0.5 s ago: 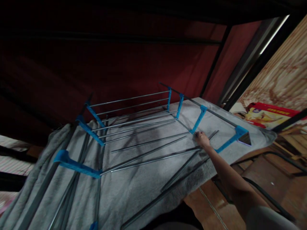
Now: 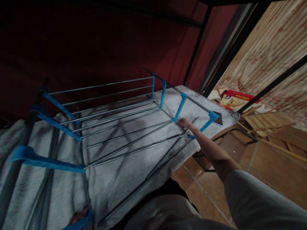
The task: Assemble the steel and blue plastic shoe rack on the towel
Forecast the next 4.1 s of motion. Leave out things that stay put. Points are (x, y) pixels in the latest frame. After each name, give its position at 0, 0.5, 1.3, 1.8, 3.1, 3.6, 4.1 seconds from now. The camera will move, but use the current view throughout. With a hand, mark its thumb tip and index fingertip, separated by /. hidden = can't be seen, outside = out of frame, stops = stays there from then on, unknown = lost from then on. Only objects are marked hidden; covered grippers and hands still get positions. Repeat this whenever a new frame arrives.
steel and blue plastic shoe rack frame: (132, 125) (132, 125) (134, 129) (136, 130) (130, 127) stops
thin steel rod: (175, 144) (175, 144) (175, 144) (175, 144) (174, 142) (174, 138) (156, 132)
thick steel rod: (151, 178) (151, 178) (155, 172) (159, 172) (149, 173) (150, 170) (151, 168)
right hand: (175, 123)/(177, 121) (177, 127)/(177, 127) (126, 198)/(124, 198) (127, 200)/(125, 201) (159, 167)/(153, 165) (168, 146)/(165, 147) (148, 137)/(146, 138)

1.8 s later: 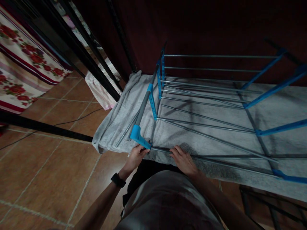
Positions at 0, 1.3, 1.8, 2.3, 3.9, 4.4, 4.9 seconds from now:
steel and blue plastic shoe rack frame: (204, 112) (199, 106) (199, 106) (199, 106) hidden hidden (200, 107)
thin steel rod: (257, 157) (253, 153) (246, 148) (226, 127) (213, 126) stops
thick steel rod: (211, 162) (197, 154) (195, 152) (197, 152) (190, 153) (190, 153) (193, 152)
left hand: (149, 150)/(149, 149) (166, 162)/(173, 157) (187, 152)/(198, 151) (189, 152)/(199, 151) (203, 157)/(211, 157) (202, 156)/(210, 157) (206, 158)/(211, 156)
right hand: (171, 155)/(168, 154) (209, 158)/(204, 152) (228, 150)/(223, 148) (212, 126)/(208, 125) unknown

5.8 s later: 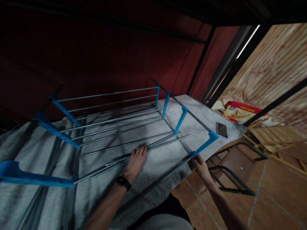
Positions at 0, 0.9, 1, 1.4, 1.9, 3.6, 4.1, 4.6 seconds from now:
thin steel rod: (139, 154) (143, 173) stops
thin steel rod: (151, 149) (156, 166) (158, 167) stops
left hand: (139, 156)/(146, 149) (147, 170)/(147, 164) (142, 164)/(143, 157) (146, 153)/(150, 148) (153, 146)/(158, 145) (153, 149)/(158, 145) (144, 153)/(148, 148) outside/(86, 227)
right hand: (193, 160)/(192, 153) (194, 162)/(192, 156) (196, 162)/(196, 157) (193, 163)/(192, 157) (178, 139)/(177, 134) (177, 140)/(177, 137) (174, 141)/(175, 135) (120, 165)/(112, 162)

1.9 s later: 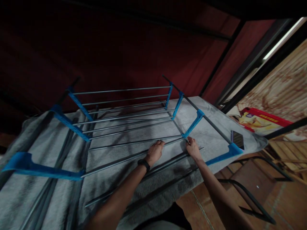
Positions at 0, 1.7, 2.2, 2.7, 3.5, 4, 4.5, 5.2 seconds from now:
left hand: (161, 148)/(165, 147) (160, 151)/(165, 147) (151, 155)/(155, 150) outside/(90, 229) (73, 188)/(80, 184) (78, 179)/(81, 181) (79, 181)/(83, 181) (79, 185)/(84, 184)
right hand: (187, 144)/(186, 138) (185, 144)/(185, 141) (183, 146)/(185, 139) (126, 164)/(119, 160) (111, 169)/(107, 168) (111, 170)/(107, 170) stops

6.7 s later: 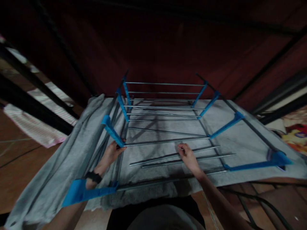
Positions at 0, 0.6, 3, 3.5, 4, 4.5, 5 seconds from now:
thick steel rod: (172, 179) (172, 179) (170, 174) (178, 182) (176, 178) stops
left hand: (127, 147)/(126, 144) (126, 147)/(122, 151) unknown
right hand: (181, 150)/(179, 148) (214, 140)/(211, 135) (243, 170)/(234, 167) unknown

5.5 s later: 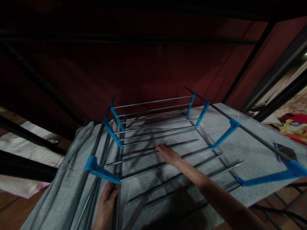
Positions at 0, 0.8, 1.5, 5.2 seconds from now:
thin steel rod: (154, 152) (164, 147) (188, 166) (170, 163)
left hand: (120, 186)/(118, 179) (105, 182)/(104, 172) (107, 192)/(105, 179) (221, 142)/(216, 141)
right hand: (159, 154)/(156, 154) (177, 154)/(170, 146) (175, 169)/(167, 165) (221, 148)/(218, 141)

